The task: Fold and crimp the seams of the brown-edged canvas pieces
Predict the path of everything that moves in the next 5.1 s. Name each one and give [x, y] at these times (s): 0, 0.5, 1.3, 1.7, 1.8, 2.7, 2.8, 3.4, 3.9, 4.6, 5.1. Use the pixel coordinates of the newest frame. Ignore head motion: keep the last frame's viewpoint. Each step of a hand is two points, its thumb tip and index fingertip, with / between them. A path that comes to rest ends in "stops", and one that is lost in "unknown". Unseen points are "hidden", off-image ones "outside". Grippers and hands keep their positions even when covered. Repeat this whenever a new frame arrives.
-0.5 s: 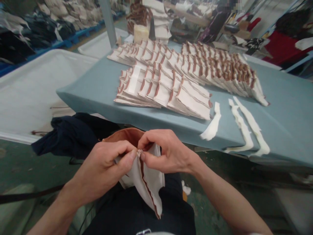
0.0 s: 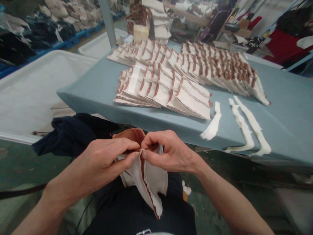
brown-edged cream canvas piece: [145, 173] [146, 175] [145, 179] [144, 180] [143, 178] [144, 176] [143, 176] [144, 176] [142, 178] [143, 181] [156, 181]
left hand: [135, 153]/[140, 154] [133, 149]/[133, 160] [136, 158]/[131, 165] [135, 153]/[136, 159] [138, 153]/[135, 160] [136, 154]/[134, 160] [137, 155]/[135, 160] [135, 156]/[139, 163] [136, 160]/[130, 169] [131, 152]/[131, 156] unknown
right hand: [143, 154]/[146, 157] [142, 155]/[148, 158] [143, 156]/[147, 160] [142, 152]/[144, 155] [141, 153]/[144, 157] [145, 154]/[143, 157] [145, 155]/[143, 156] [147, 153]/[145, 158] [141, 157]/[139, 159] [140, 154]/[143, 155] [144, 164]/[147, 160]

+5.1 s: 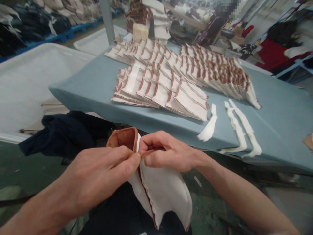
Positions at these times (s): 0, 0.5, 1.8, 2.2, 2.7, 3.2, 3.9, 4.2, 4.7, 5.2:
brown-edged cream canvas piece: [156, 183] [157, 188] [144, 195] [148, 192] [150, 197] [147, 179] [157, 171] [150, 176] [144, 180] [141, 181]
right hand: [144, 166]/[148, 162] [145, 167]/[148, 165] [137, 188]/[142, 188] [144, 177]/[147, 177] [134, 203]/[158, 179] [167, 146]/[173, 147] [142, 151]/[155, 145] [137, 158]/[153, 148] [133, 170]/[151, 156] [137, 158]/[150, 158]

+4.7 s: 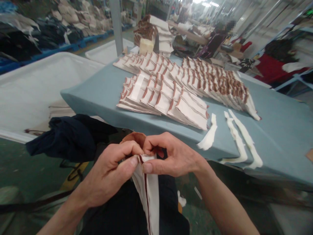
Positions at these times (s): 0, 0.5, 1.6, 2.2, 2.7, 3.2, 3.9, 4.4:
brown-edged cream canvas piece: [146, 183] [144, 184] [140, 192] [139, 195] [139, 192] [143, 188] [142, 191] [147, 196]
left hand: [138, 157]/[140, 172] [136, 157]/[137, 172] [137, 167]/[138, 177] [129, 167]/[132, 177] [128, 164]/[135, 169] [128, 168]/[140, 161] [135, 167]/[130, 179] [142, 160]/[130, 178]
right hand: [137, 173]/[153, 161] [141, 162]/[152, 163] [132, 173]/[152, 171] [137, 170]/[146, 169] [138, 165]/[144, 166] [139, 162]/[141, 166] [139, 174]/[144, 172] [140, 167]/[149, 170]

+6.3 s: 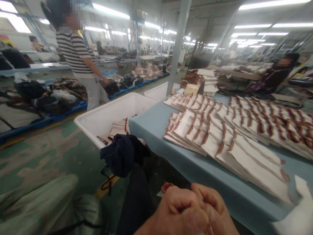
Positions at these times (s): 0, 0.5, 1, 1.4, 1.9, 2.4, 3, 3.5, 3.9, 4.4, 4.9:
brown-edged cream canvas piece: [167, 190] [141, 98] [128, 129] stops
brown-edged cream canvas piece: hidden [181, 140] [181, 140] [182, 138] [178, 146] [200, 216] [206, 194] [204, 200] [204, 210] [212, 224] [209, 229]
left hand: [208, 223]/[192, 230] [114, 90]/[134, 92] [169, 136]/[168, 136] [177, 139]/[175, 138] [172, 157]/[171, 165] [181, 196]/[182, 194] [194, 197]/[192, 186] [200, 205]/[204, 209] [197, 207]/[198, 220] [192, 208]/[188, 221] [189, 206]/[185, 218]
right hand: [204, 208]/[203, 214] [205, 170]/[198, 178] [195, 155]/[192, 161] [190, 141]/[189, 146] [191, 140]/[191, 140] [207, 153]/[192, 152] [231, 217]/[214, 206] [217, 217]/[213, 219] [198, 213]/[201, 214] [202, 220]/[199, 217] [196, 223]/[197, 220]

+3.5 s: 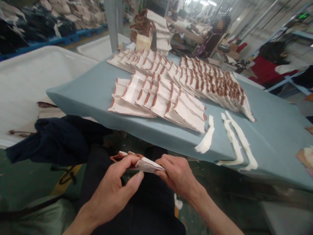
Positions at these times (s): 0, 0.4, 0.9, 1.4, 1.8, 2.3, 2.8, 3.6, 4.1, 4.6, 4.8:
brown-edged cream canvas piece: [142, 163] [139, 175] [140, 187] [138, 193] [133, 186] [141, 194] [140, 188] [138, 185] [138, 190] [139, 193] [139, 190]
left hand: [141, 168]/[145, 168] [137, 172]/[139, 181] [130, 176]/[128, 188] [128, 176]/[125, 187] [131, 177]/[128, 187] [133, 177]/[131, 186] [135, 173]/[136, 182] [133, 169]/[130, 171] [134, 177]/[135, 180] [135, 173]/[129, 179] [134, 175]/[134, 179]
right hand: [155, 170]/[155, 170] [137, 177]/[145, 172] [130, 190]/[139, 179] [127, 194]/[137, 183] [131, 185]/[137, 184] [130, 188]/[140, 182] [140, 177]/[139, 179] [141, 169]/[142, 175] [139, 174]/[139, 181] [134, 171]/[138, 174] [139, 172]/[137, 175]

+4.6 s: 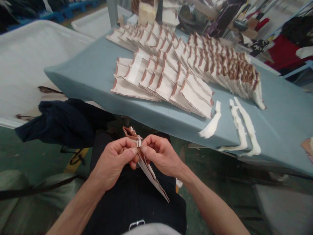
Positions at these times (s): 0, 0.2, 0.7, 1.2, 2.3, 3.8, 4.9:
brown-edged cream canvas piece: [146, 166] [145, 163] [143, 163] [141, 162] [142, 162] [140, 157] [140, 158]
left hand: [141, 150]/[135, 155] [140, 151]/[139, 156] [139, 152]/[136, 157] [136, 151]/[135, 157] [134, 151]/[133, 159] [134, 152]/[131, 164] [136, 155]/[137, 166]
right hand: [139, 149]/[144, 152] [144, 150]/[143, 152] [140, 149]/[142, 151] [138, 151]/[140, 154] [140, 151]/[140, 155] [140, 153]/[140, 156] [142, 156]/[140, 162]

